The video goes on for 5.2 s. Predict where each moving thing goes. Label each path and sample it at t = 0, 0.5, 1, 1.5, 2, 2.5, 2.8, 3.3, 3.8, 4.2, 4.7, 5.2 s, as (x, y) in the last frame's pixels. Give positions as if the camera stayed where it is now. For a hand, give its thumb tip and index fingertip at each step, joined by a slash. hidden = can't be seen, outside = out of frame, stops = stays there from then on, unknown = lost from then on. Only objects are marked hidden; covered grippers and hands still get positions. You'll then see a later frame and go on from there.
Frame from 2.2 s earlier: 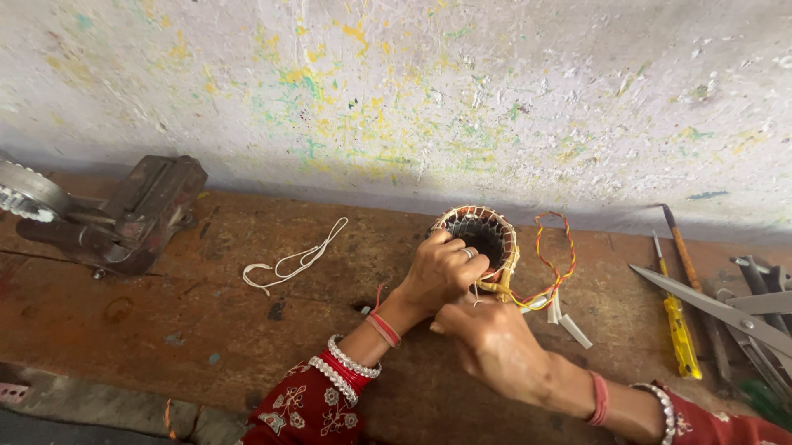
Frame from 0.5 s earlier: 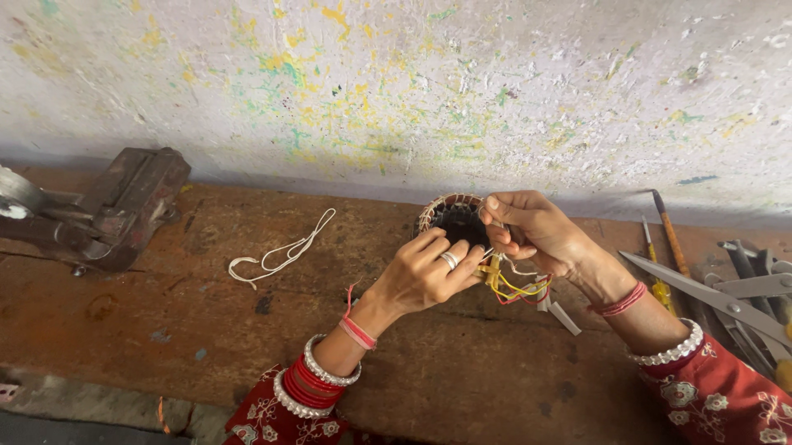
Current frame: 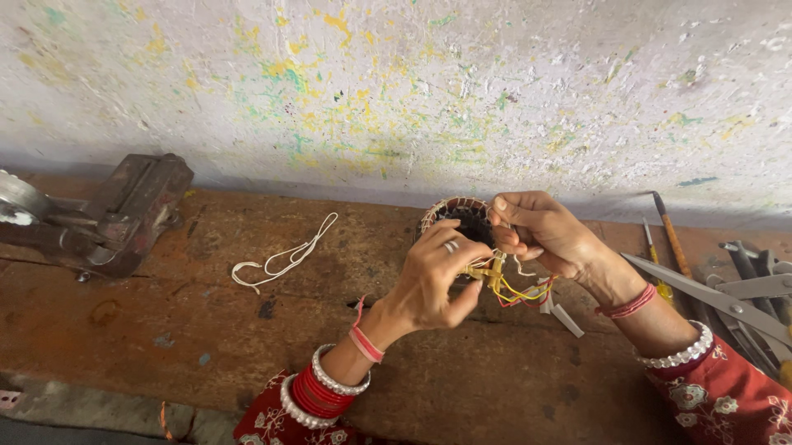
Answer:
red and yellow twisted cord: (522, 292) (522, 292) (522, 292) (550, 240) (554, 240) (549, 250) (554, 251) (561, 249) (565, 251) (565, 249) (563, 246) (557, 235)
white lacing string: (512, 257) (509, 236) (496, 260) (493, 261) (495, 264) stops
left hand: (476, 283)/(484, 257) (483, 261)/(479, 260) (486, 262)/(479, 262) (486, 265)/(480, 265) (487, 266)/(480, 267) (488, 270)/(481, 269) (486, 268)/(480, 267) (486, 267)/(479, 266) (487, 269)/(480, 267) (486, 267)/(480, 265) (487, 265)/(475, 270) (490, 272)/(481, 269)
right hand: (500, 202)/(498, 225) (536, 210)/(540, 211) (492, 313)/(506, 275) (492, 295)/(511, 280) (510, 291)/(508, 278) (502, 310)/(519, 271) (509, 309)/(506, 273) (499, 306)/(494, 268) (494, 308)/(495, 281) (491, 300)/(505, 296) (505, 296)/(502, 275) (511, 273)/(510, 266)

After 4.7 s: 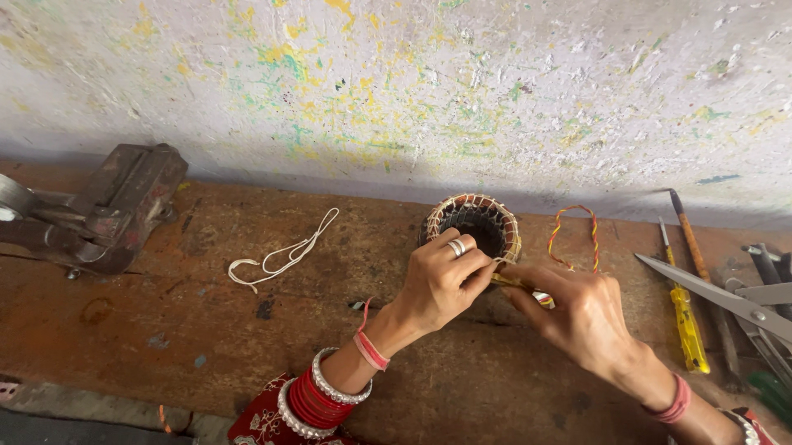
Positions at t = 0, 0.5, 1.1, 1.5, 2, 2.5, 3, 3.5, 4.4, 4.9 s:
red and yellow twisted cord: (574, 245) (566, 232) (568, 240) (572, 242) (573, 232) (570, 227) (571, 228) (567, 224) (564, 231) (555, 277)
white lacing string: (502, 260) (504, 263) (512, 265) (507, 273) (508, 268) (505, 268) (507, 264) (515, 265) (515, 261) (520, 255)
left hand: (493, 263)/(480, 267) (496, 270)/(487, 266) (496, 274)/(491, 269) (497, 274)/(493, 270) (497, 272)/(493, 267) (491, 287)/(493, 268) (497, 278)/(495, 270) (495, 277)/(495, 270) (489, 281)/(489, 258) (488, 280)/(489, 263)
right hand: (512, 295)/(509, 274) (517, 270)/(516, 263) (508, 312)/(534, 291) (509, 305)/(515, 269) (513, 300)/(514, 253) (512, 274)/(508, 263) (514, 266)/(520, 251) (525, 282)/(516, 252) (529, 253)/(528, 272) (540, 221)/(539, 245)

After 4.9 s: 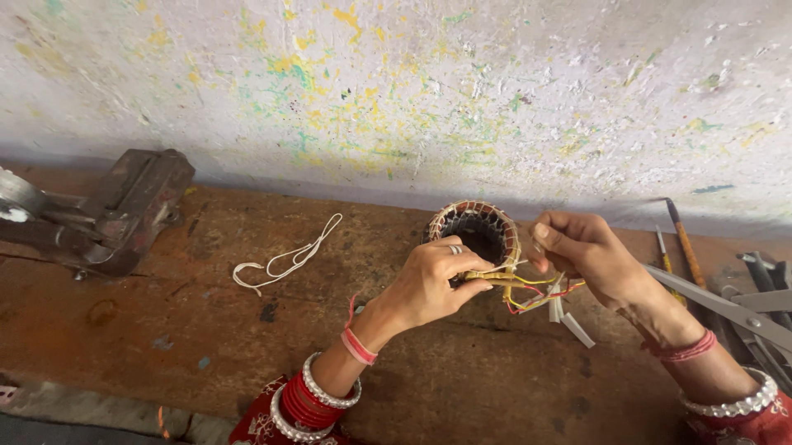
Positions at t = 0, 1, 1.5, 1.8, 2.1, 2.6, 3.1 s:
red and yellow twisted cord: (544, 289) (544, 289) (565, 263) (557, 266) (557, 268) (552, 270) (567, 241)
white lacing string: (520, 262) (555, 243) (535, 251) (527, 256) (529, 251) (523, 259) (502, 293)
left hand: (488, 286)/(489, 269) (490, 268)/(484, 268) stops
right hand: (540, 229)/(538, 252) (626, 217)/(610, 207) (599, 220)/(586, 205) (562, 249)/(554, 236) (568, 224)/(572, 218) (566, 244)/(560, 235) (530, 298)/(518, 284)

